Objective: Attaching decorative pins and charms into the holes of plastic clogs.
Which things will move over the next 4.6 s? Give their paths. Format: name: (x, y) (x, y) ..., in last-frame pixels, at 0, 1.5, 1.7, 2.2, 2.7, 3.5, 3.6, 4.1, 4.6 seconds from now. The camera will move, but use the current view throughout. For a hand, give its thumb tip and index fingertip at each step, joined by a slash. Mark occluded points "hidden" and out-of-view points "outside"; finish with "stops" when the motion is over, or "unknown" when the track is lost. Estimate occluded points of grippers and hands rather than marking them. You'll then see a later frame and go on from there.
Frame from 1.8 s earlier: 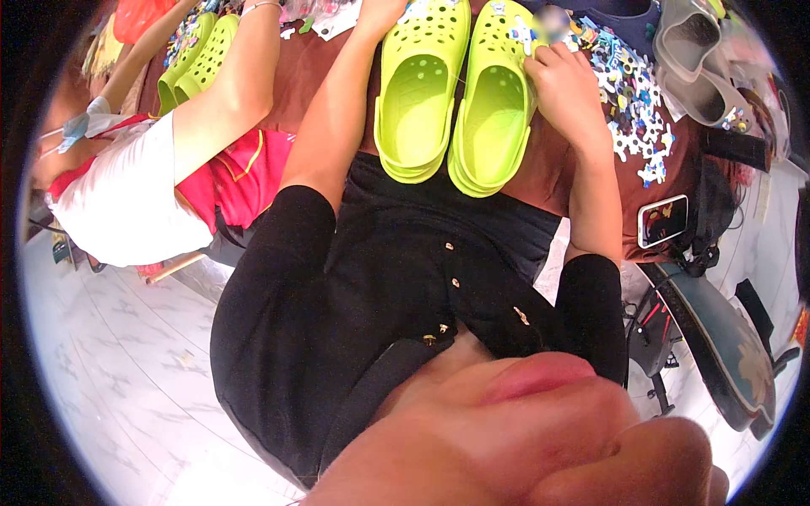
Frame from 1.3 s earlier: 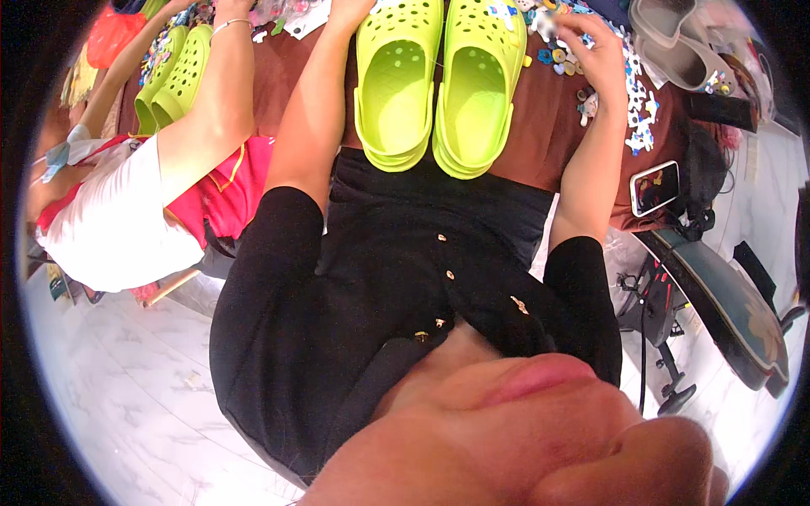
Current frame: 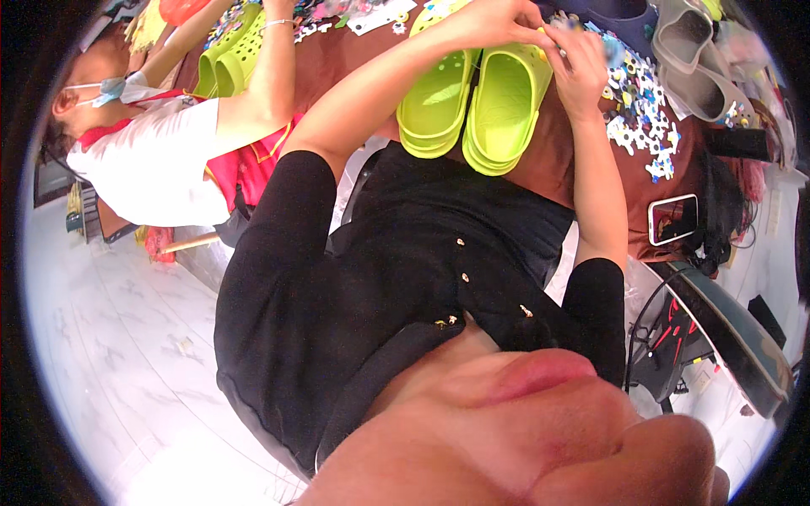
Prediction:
small yellow charm: (542, 30) hidden hidden (423, 26) (427, 26) hidden hidden hidden hidden
left hand: (548, 39)/(537, 30) (414, 35)/(427, 23) (413, 39)/(428, 25) (423, 34)/(423, 24) (422, 36)/(431, 24) (431, 43)/(438, 30) (433, 42)/(441, 30) (435, 46)/(443, 33) (402, 45)/(409, 14)
right hand: (543, 39)/(549, 27) (574, 37)/(577, 22) (571, 39)/(575, 25) (569, 40)/(573, 25) (565, 39)/(568, 24) (551, 38)/(545, 25) (552, 38)/(545, 25) (549, 35)/(544, 22) (568, 31)/(570, 17)

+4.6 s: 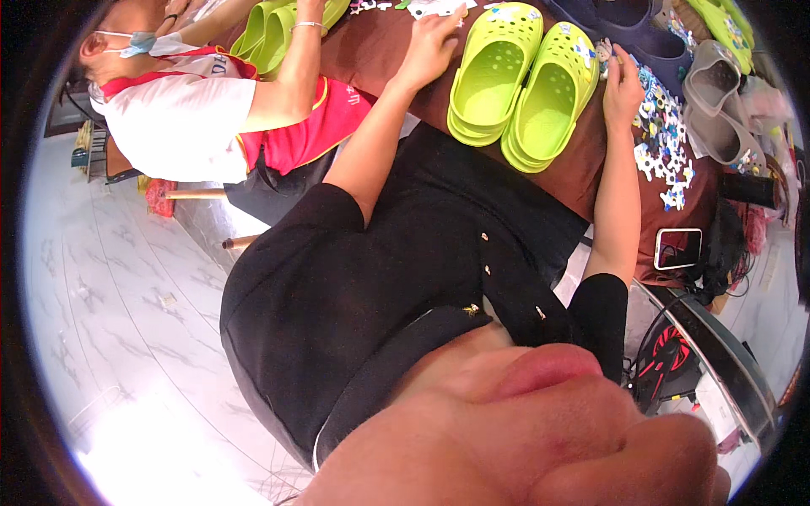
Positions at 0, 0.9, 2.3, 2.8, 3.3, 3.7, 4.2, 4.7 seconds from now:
left hand: (457, 40)/(471, 13) outside outside/(491, 5) outside/(486, 4) outside/(487, 6) outside/(487, 5) stops
right hand: (612, 60)/(616, 48) (671, 90)/(676, 86) (620, 96)/(626, 77) (619, 93)/(620, 68) (619, 89)/(622, 65) (615, 95)/(621, 66) (623, 100)/(619, 69) (628, 94)/(622, 70)

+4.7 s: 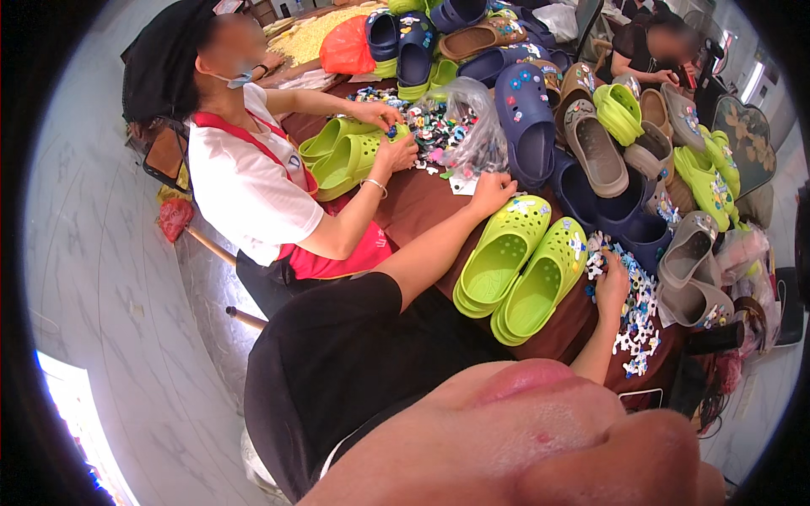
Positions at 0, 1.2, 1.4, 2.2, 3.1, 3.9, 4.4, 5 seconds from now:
left hand: (518, 185)/(509, 188) (517, 184)/(509, 188) (518, 184)/(508, 189) (525, 184)/(515, 188) (596, 255)/(602, 239) (521, 201)/(521, 196) (515, 182)/(514, 180) (533, 194)/(535, 190)
right hand: (608, 275)/(607, 253) (599, 270)/(605, 251) (609, 264)/(615, 252) (603, 259)/(605, 251) (596, 238)/(606, 227) (602, 248)/(609, 239) (603, 253)/(611, 244) (602, 260)/(610, 252)

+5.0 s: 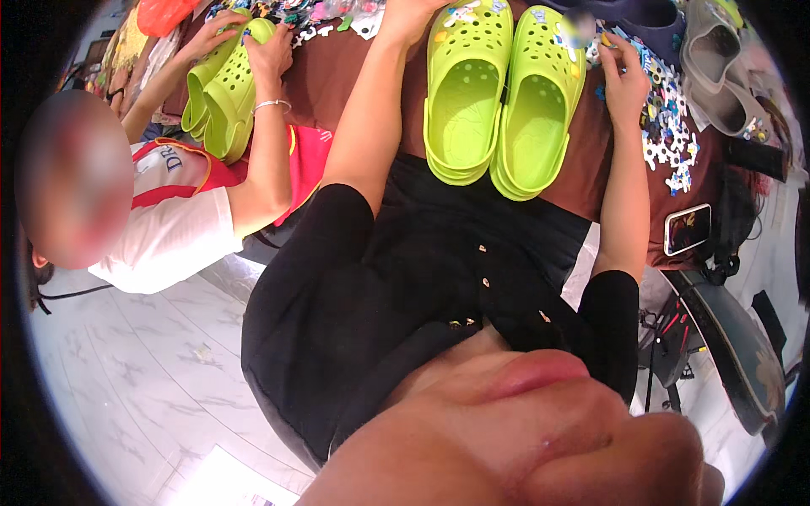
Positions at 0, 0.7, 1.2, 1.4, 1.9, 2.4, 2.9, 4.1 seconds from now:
left hand: outside (481, 6)/outside (485, 14)/(480, 5) outside outside outside outside outside
right hand: (601, 48)/(607, 36) (595, 47)/(601, 34) (593, 48)/(599, 34) (595, 48)/(601, 35) (655, 51)/(664, 46) (626, 53)/(630, 51) (609, 68)/(615, 58) (636, 66)/(639, 50)

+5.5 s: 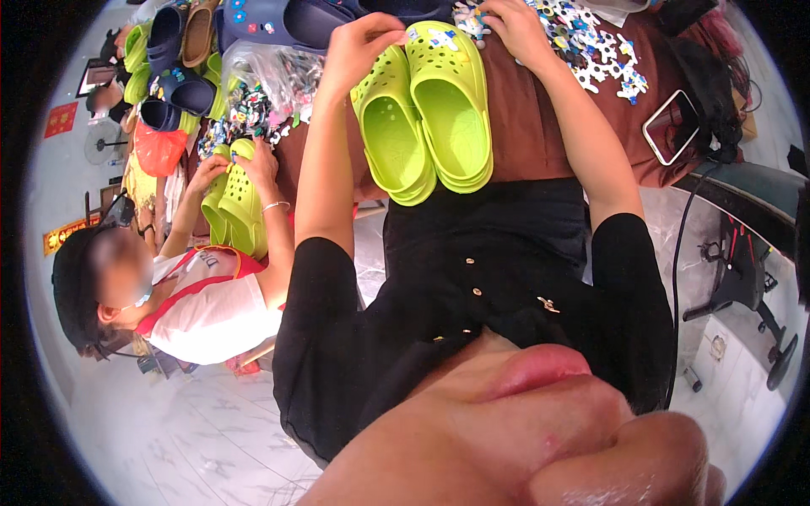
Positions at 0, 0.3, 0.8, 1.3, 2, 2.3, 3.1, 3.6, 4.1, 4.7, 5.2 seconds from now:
small blue charm: hidden hidden (469, 11) (426, 36) (374, 75) (374, 79) (377, 78) (382, 81) (387, 81) (379, 77) (378, 79)
left hand: (402, 34)/(402, 28) (468, 19)/(472, 0) (464, 13)/(465, 3) (346, 43)/(345, 41) (370, 74)/(365, 70) (372, 78)/(368, 70) (374, 86)/(373, 76) (376, 94)/(385, 77) (383, 92)/(388, 82) (376, 102)/(379, 80) (375, 91)/(376, 80)
right hand: (487, 19)/(486, 16) (497, 9)/outside (476, 17)/outside (481, 12)/outside (486, 15)/outside (481, 19)/outside stops

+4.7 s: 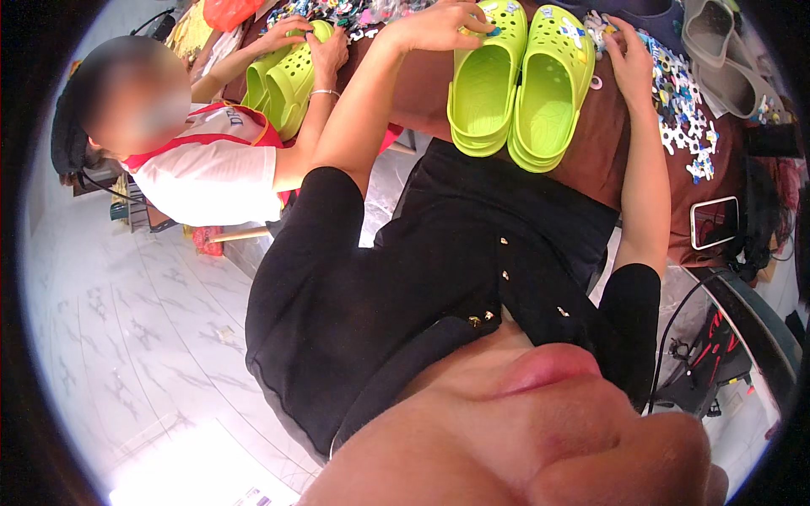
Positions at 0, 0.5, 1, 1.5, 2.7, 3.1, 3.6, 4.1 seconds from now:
small blue charm: hidden hidden hidden hidden (621, 44) (616, 30) (601, 32) hidden
left hand: (478, 50)/(489, 34) (479, 42)/(486, 33) (477, 39)/(483, 35) (476, 49)/(484, 28) (455, 38)/(457, 25) (554, 19)/(567, 3) (599, 45)/(606, 32) (524, 8)/(523, 4)
right hand: (606, 35)/(609, 18) (607, 37)/(610, 22) (605, 34)/(609, 20) (646, 43)/(649, 37) (624, 55)/(626, 45) (618, 38)/(624, 31) (606, 40)/(606, 31) (617, 25)/(607, 22)

